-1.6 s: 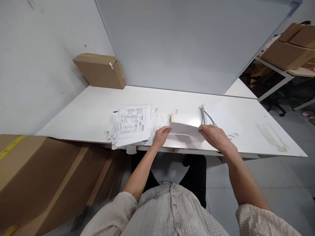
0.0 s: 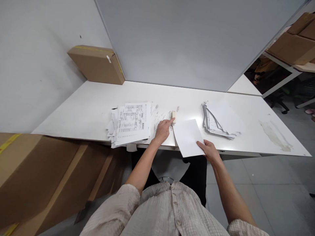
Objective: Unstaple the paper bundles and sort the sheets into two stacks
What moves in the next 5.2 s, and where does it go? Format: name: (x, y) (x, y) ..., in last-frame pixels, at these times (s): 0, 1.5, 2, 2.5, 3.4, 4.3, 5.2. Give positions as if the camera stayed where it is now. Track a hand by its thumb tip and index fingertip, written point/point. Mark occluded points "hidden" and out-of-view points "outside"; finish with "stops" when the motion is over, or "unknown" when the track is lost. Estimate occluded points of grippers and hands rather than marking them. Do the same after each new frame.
blank white paper bundle: (188, 138) hidden (139, 121) stops
sheet with dense text: hidden hidden (220, 118) (215, 112) (184, 131) (180, 132) hidden
blank white paper bundle: hidden hidden hidden hidden (220, 117) (209, 128) (193, 129)

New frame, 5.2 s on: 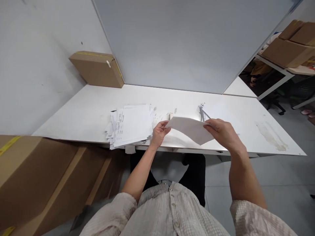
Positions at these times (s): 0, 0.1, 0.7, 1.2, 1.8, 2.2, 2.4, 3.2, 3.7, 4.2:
blank white paper bundle: (190, 129) (188, 130) (186, 132) (191, 135) (194, 131) (189, 130) (184, 127) (183, 124) (183, 122) (186, 145)
left hand: (171, 129)/(168, 122) (171, 129)/(170, 123) (171, 130)/(171, 132) (171, 128)/(171, 128) (175, 127)/(175, 123) (174, 125)/(175, 121) (172, 124)/(172, 125) (172, 120)/(170, 126) (172, 118)/(168, 126) (167, 126)/(168, 122)
right hand: (205, 127)/(203, 128) (202, 127)/(200, 129) (199, 129)/(200, 133) (202, 132)/(205, 135) (201, 141)/(200, 140) (193, 131)/(192, 129) (190, 132)/(189, 129) (189, 131)/(188, 128) (191, 132)/(190, 130) (195, 150)/(193, 149)

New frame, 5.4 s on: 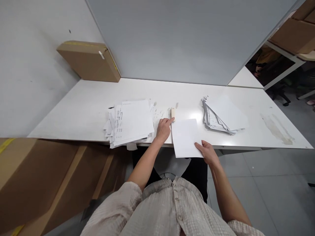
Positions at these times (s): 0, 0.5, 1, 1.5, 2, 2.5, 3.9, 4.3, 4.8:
blank white paper bundle: (187, 138) (178, 124) (136, 119) stops
printed form sheet: hidden hidden hidden (220, 112) (215, 108) (180, 128) hidden hidden hidden
paper with printed tables: hidden hidden hidden hidden hidden (220, 111) (180, 128) (179, 128) (182, 120)
right hand: (194, 142)/(194, 142) (190, 131)/(188, 128) (161, 116)/(163, 119) (215, 113)/(219, 112) (227, 111)/(222, 113) (217, 112)/(218, 111) (193, 123)/(192, 128) (192, 124)/(193, 120) (195, 123)/(196, 122)

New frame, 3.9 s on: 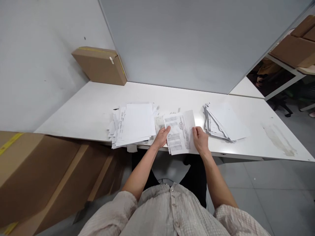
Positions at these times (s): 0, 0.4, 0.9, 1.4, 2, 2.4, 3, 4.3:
paper with printed tables: (181, 132) (180, 133) (184, 127) (184, 126) (188, 152) (187, 147) (186, 143) (131, 118)
left hand: (171, 126)/(175, 126) (172, 126)/(176, 125) (174, 127)/(177, 123) (174, 125)/(176, 122) (176, 139)/(176, 135) (170, 126)/(172, 120) (169, 127)/(176, 122) unknown
right hand: (194, 128)/(193, 133) (194, 129)/(194, 126) (197, 129)/(198, 128) (196, 130)/(195, 128) (196, 151)/(194, 150) (195, 148)/(194, 146) (193, 143)/(192, 142) unknown

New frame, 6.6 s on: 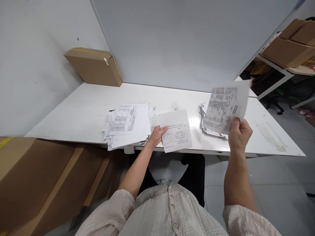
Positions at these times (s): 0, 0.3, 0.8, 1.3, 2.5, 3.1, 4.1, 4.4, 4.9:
printed form sheet: (175, 130) (166, 133) hidden hidden hidden hidden hidden hidden hidden
paper with printed tables: (225, 107) (185, 128) (175, 130) (175, 131) (180, 126) (183, 149) (183, 142) (183, 141) (171, 132)
left hand: (168, 127)/(170, 125) (166, 124)/(170, 126) (165, 124)/(170, 125) (166, 125)/(170, 126) (166, 120)/(168, 124) (171, 131)/(171, 134) (164, 128)/(172, 121) (164, 128)/(172, 122) unknown
right hand: (233, 119)/(226, 120) (197, 131)/(200, 137) (188, 133)/(190, 139) (186, 134)/(188, 139) (191, 125)/(191, 124) (189, 146)/(188, 144) (189, 142)/(189, 141) (189, 141)/(188, 141) (179, 131)/(179, 129)

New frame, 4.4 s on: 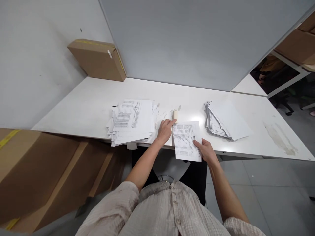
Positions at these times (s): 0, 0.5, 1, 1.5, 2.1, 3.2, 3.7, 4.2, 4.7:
paper with printed tables: (187, 140) (175, 131) (135, 119) stops
printed form sheet: hidden hidden hidden (224, 117) (189, 133) (174, 132) hidden hidden hidden
printed form sheet: hidden hidden hidden hidden (228, 119) (198, 130) (179, 132) (182, 126) (185, 122)
right hand: (193, 140)/(192, 140) (184, 130)/(183, 128) (171, 116)/(174, 118) (223, 122)/(224, 124) (207, 131)/(203, 137) (214, 127)/(210, 131) (194, 131)/(191, 134) (196, 127)/(194, 126) (195, 127)/(194, 127)

